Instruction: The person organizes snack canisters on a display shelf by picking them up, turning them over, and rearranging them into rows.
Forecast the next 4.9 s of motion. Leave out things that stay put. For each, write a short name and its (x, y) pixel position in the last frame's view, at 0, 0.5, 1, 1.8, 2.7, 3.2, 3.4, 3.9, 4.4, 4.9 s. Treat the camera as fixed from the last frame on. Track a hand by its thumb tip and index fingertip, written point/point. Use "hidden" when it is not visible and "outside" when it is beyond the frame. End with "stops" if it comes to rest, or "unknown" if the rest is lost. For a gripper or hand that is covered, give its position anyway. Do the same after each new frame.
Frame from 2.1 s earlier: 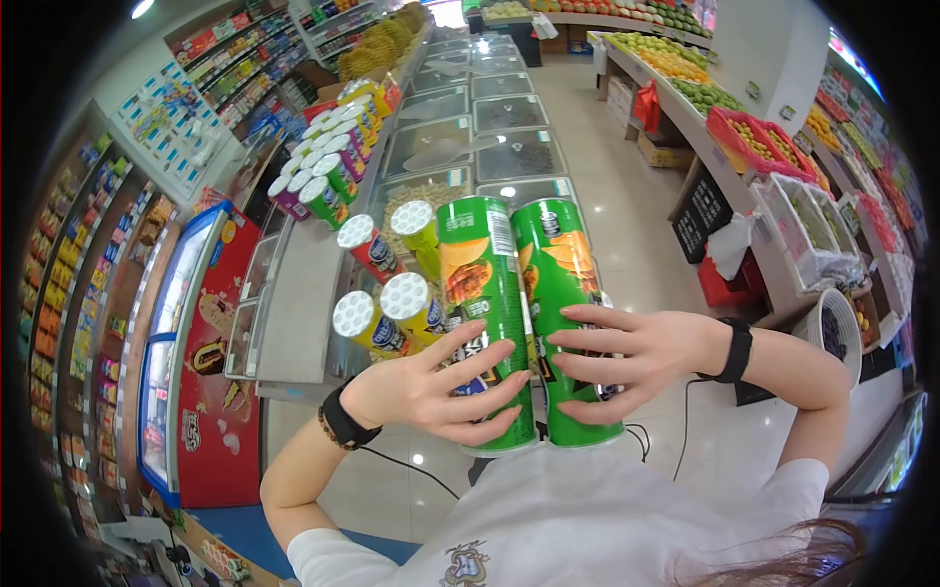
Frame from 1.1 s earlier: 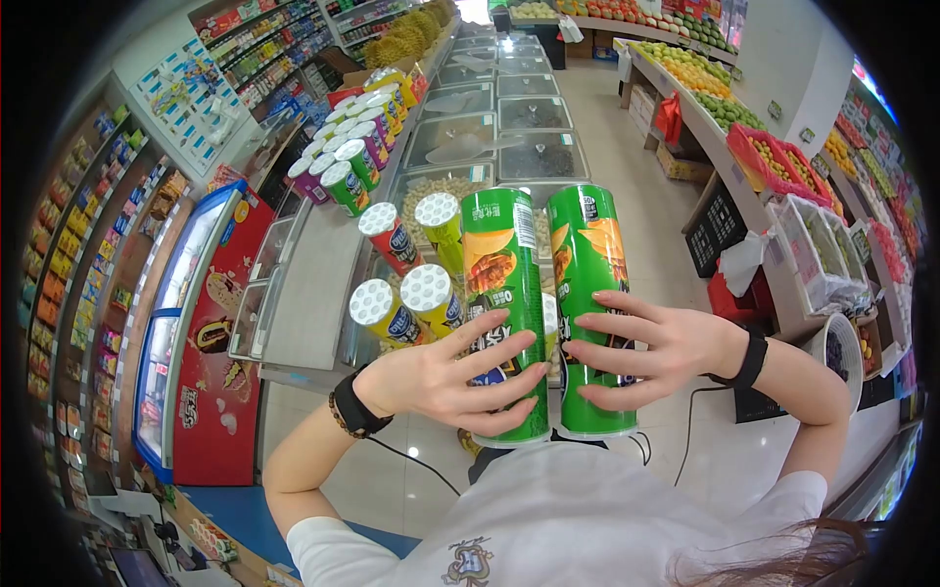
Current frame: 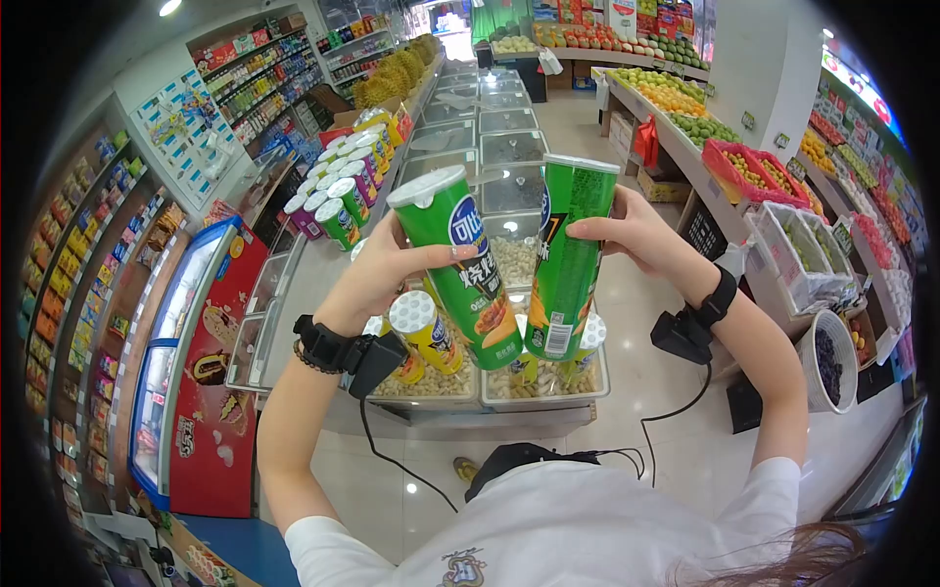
green chip canister: (458, 267) (455, 284) (441, 255) (487, 295) (457, 296) (434, 247) (452, 269) (464, 278) (488, 177) (545, 251)
green chip canister: (568, 257) (565, 265) (568, 223) (579, 280) (588, 263) (581, 245) (581, 239) (578, 249) (607, 207) (602, 261)
left hand: (463, 257)/(456, 214) (458, 268)/(448, 230) (437, 304)/(450, 269) (479, 372)/(501, 374) (456, 276)/(449, 239) (463, 300)/(443, 224) (445, 296)/(455, 273) (461, 342)/(479, 340) (506, 206)/(475, 137) (559, 255)/(544, 216)
right hand: (572, 228)/(567, 199) (565, 243)/(562, 206) (584, 266)/(558, 244) (601, 342)/(582, 357) (592, 232)/(581, 201) (590, 303)/(566, 207) (592, 279)/(570, 262) (594, 308)/(580, 313) (605, 246)/(603, 175) (599, 277)/(604, 237)

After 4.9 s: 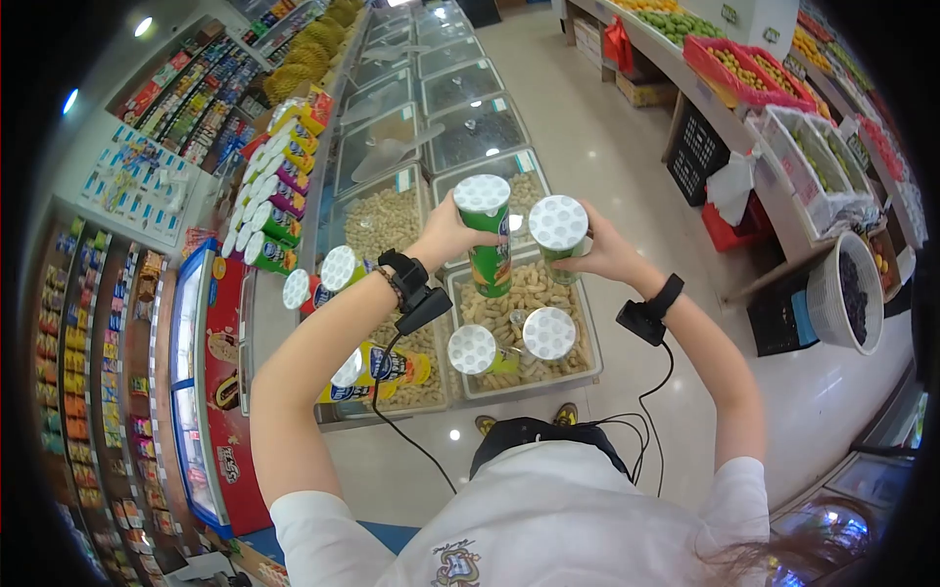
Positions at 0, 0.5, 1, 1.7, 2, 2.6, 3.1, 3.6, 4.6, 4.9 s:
green chip canister: (486, 235) (487, 247) (482, 250) (481, 261) (472, 257) stops
green chip canister: (560, 238) (552, 249) (543, 253) (540, 252) stops
lime-green chip canister: (482, 354) (482, 354) (482, 354) (482, 354) (482, 354) (482, 354) (481, 354) (488, 349) (181, 428) (181, 389)
lime-green chip canister: (548, 335) (548, 335) (548, 335) (548, 335) (548, 335) (548, 335) (554, 337) (554, 334) (289, 451) (234, 434)
left hand: (501, 241)/(477, 190) (498, 257)/(487, 213) (488, 265)/(483, 223) (474, 276)/(451, 233) (464, 275)/(446, 246) (444, 474)/(452, 441) (505, 378)/(453, 343) (508, 366)/(470, 337) (219, 440)/(193, 406) (212, 398)/(194, 367)
right hand: (556, 264)/(557, 205) (547, 275)/(551, 220) (541, 279)/(542, 230) (537, 275)/(538, 227) (536, 279)/(542, 220) (615, 342)/(627, 306) (549, 365)/(566, 317) (541, 361)/(564, 314) (333, 501)/(308, 426) (275, 480)/(250, 427)

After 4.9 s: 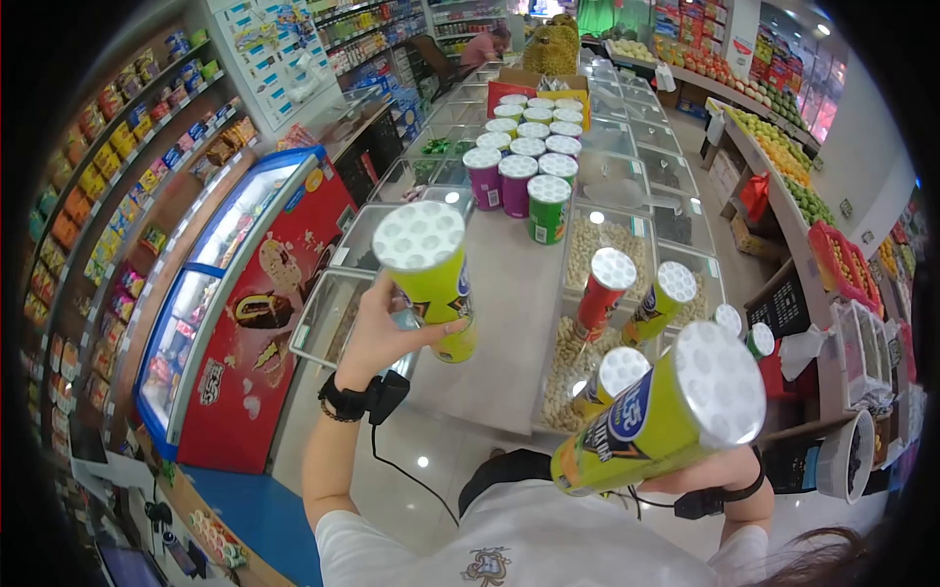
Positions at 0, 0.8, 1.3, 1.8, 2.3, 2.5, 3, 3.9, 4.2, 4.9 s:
lime-green chip canister: (432, 282) (469, 194) (478, 195) (483, 200) stops
lime-green chip canister: (661, 411) (545, 202) (533, 206) stops
yellow chip canister: (587, 396) (587, 396) (587, 396) (587, 396) (587, 396) (587, 396) (587, 396) (587, 396) (587, 396) (606, 380)
yellow chip canister: (618, 377) (618, 377) (618, 377) (618, 377) (618, 377) (618, 377) (618, 377) (618, 377) (618, 377) (652, 374)
left hand: (455, 328)/(427, 261) (487, 216)/(467, 179) (491, 215)/(477, 179) (494, 224)/(488, 183) (495, 226)/(486, 182) (494, 228)/(486, 181) (490, 229)/(485, 181) (469, 378)/(461, 305) (576, 423)/(559, 366) (618, 406)/(594, 370)
right hand: (647, 488)/(643, 407) (531, 217)/(556, 175) (513, 221)/(547, 180) (519, 224)/(549, 181) (517, 209)/(546, 160) (518, 211)/(541, 161) (520, 211)/(541, 164) (696, 313)/(682, 241) (731, 415)/(743, 385) (641, 405)/(678, 365)

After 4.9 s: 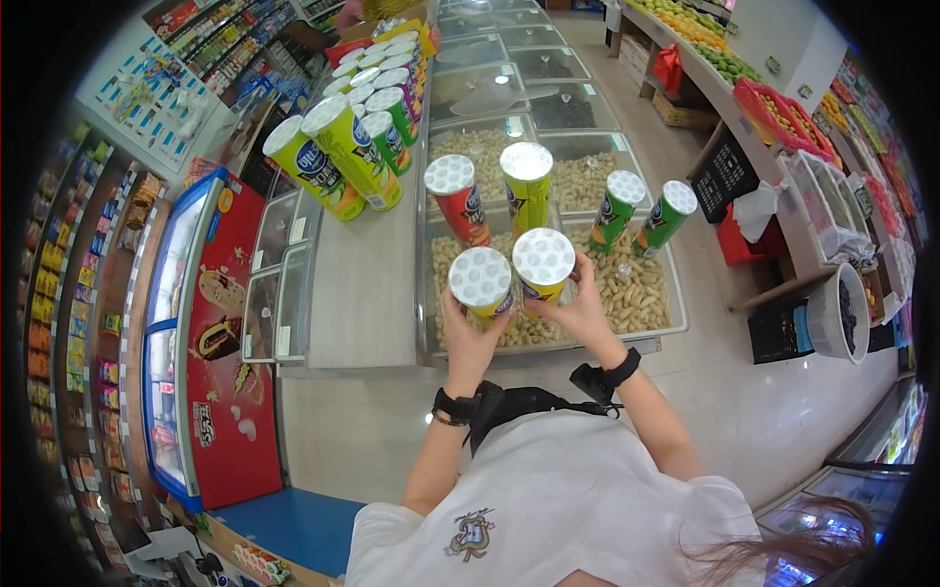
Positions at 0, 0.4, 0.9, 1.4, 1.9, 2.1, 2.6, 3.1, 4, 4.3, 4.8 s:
yellow chip canister: (483, 288) (485, 287) (484, 287) (487, 295) (486, 290) (490, 292) (322, 260) (301, 212) (300, 206) (288, 225) (290, 252)
yellow chip canister: (543, 267) (544, 276) (543, 273) (544, 286) (548, 279) (551, 279) (381, 230) (334, 195) (343, 198) (331, 217) (333, 242)
left hand: (505, 312)/(464, 282) (505, 318)/(469, 272) (511, 310)/(460, 287) (507, 334)/(464, 279) (516, 313)/(461, 294) (515, 320)/(465, 294) (354, 311)/(314, 245) (312, 247)/(290, 199) (308, 242)/(295, 195) (294, 265)/(277, 214) (300, 293)/(283, 239)
right hand: (533, 303)/(566, 250) (547, 321)/(556, 250) (526, 307)/(563, 260) (556, 331)/(545, 256) (525, 310)/(565, 261) (528, 313)/(566, 259) (385, 280)/(385, 186) (328, 226)/(356, 159) (332, 239)/(366, 169) (319, 265)/(351, 184) (321, 296)/(348, 218)

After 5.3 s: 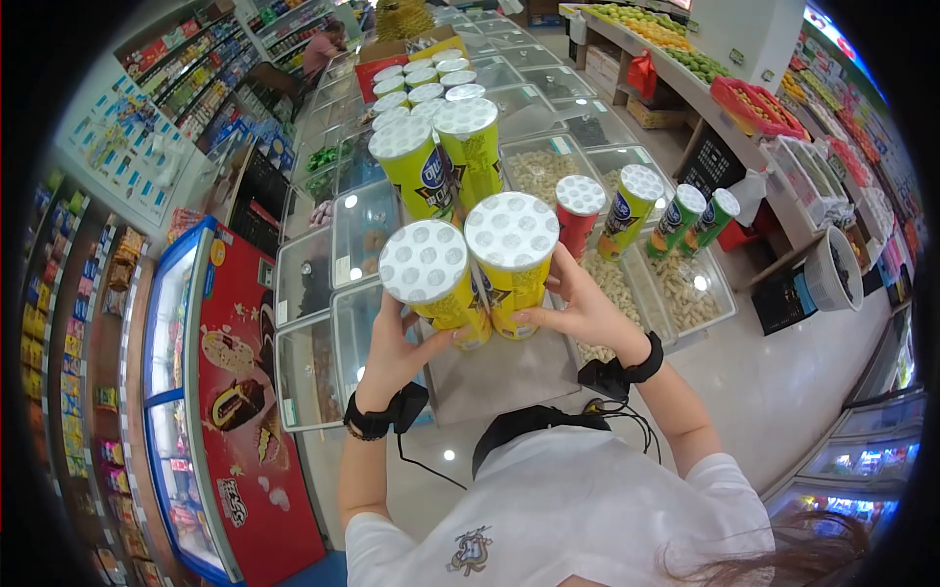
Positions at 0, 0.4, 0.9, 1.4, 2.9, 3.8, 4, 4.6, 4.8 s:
red chip canister: (577, 214) (577, 214) (577, 214) (577, 214) (577, 214) (577, 214) (579, 216) (596, 227) (590, 229)
left hand: (455, 334)/(416, 274) (461, 338)/(416, 277) (440, 357)/(354, 313) (452, 384)/(371, 360) (651, 272)/(619, 242) (617, 273)/(582, 254) (601, 237)/(555, 237) (613, 239)/(566, 229) (607, 250)/(569, 229)
right hand: (519, 323)/(527, 230) (527, 327)/(523, 234) (651, 222)/(680, 189) (622, 224)/(645, 190) (623, 225)/(651, 177) (643, 237)/(640, 187) (633, 241)/(644, 189) (639, 242)/(637, 189) (646, 243)/(632, 194)

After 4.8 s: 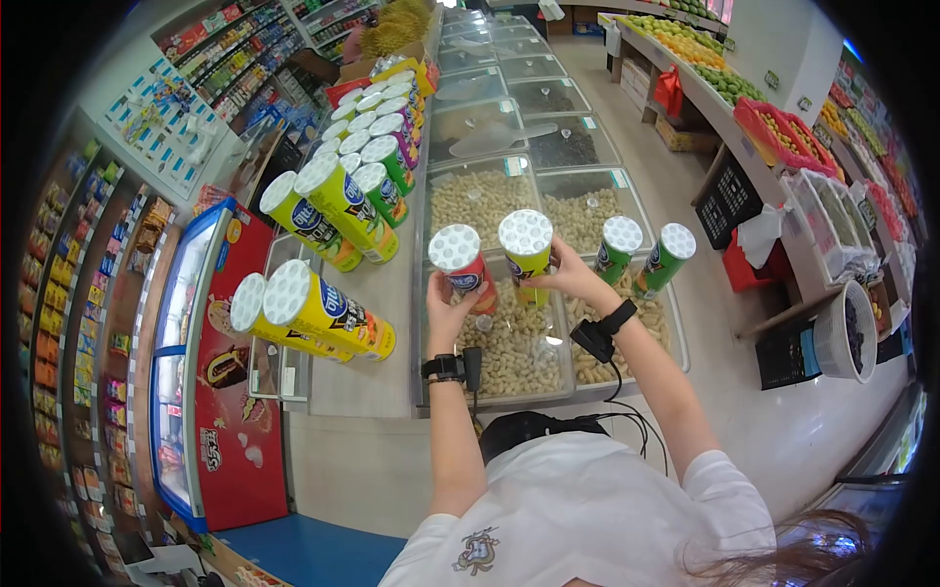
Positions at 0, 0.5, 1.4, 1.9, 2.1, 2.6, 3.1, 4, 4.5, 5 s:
red chip canister: (463, 266) (463, 259) (470, 249) (126, 417) (142, 338) (246, 260) (282, 251) (306, 250) (309, 250) (306, 243)
lime-green chip canister: (527, 254) (523, 252) (534, 236) (443, 184) (383, 201) (351, 219) (336, 228) (344, 236) stops
left hand: (484, 287)/(455, 262) (494, 268)/(436, 251) (499, 276)/(451, 247) (160, 472)/(123, 426) (133, 360)/(120, 339) (253, 279)/(240, 245) (283, 288)/(274, 246) (303, 288)/(294, 239) (305, 287)/(299, 242) (283, 310)/(272, 276)
right hand: (524, 285)/(528, 228) (521, 285)/(525, 234) (529, 281)/(539, 214) (441, 259)/(461, 160) (383, 260)/(395, 174) (353, 268)/(363, 201) (335, 272)/(346, 213) (336, 284)/(353, 217) (333, 278)/(359, 218) (385, 283)/(387, 233)

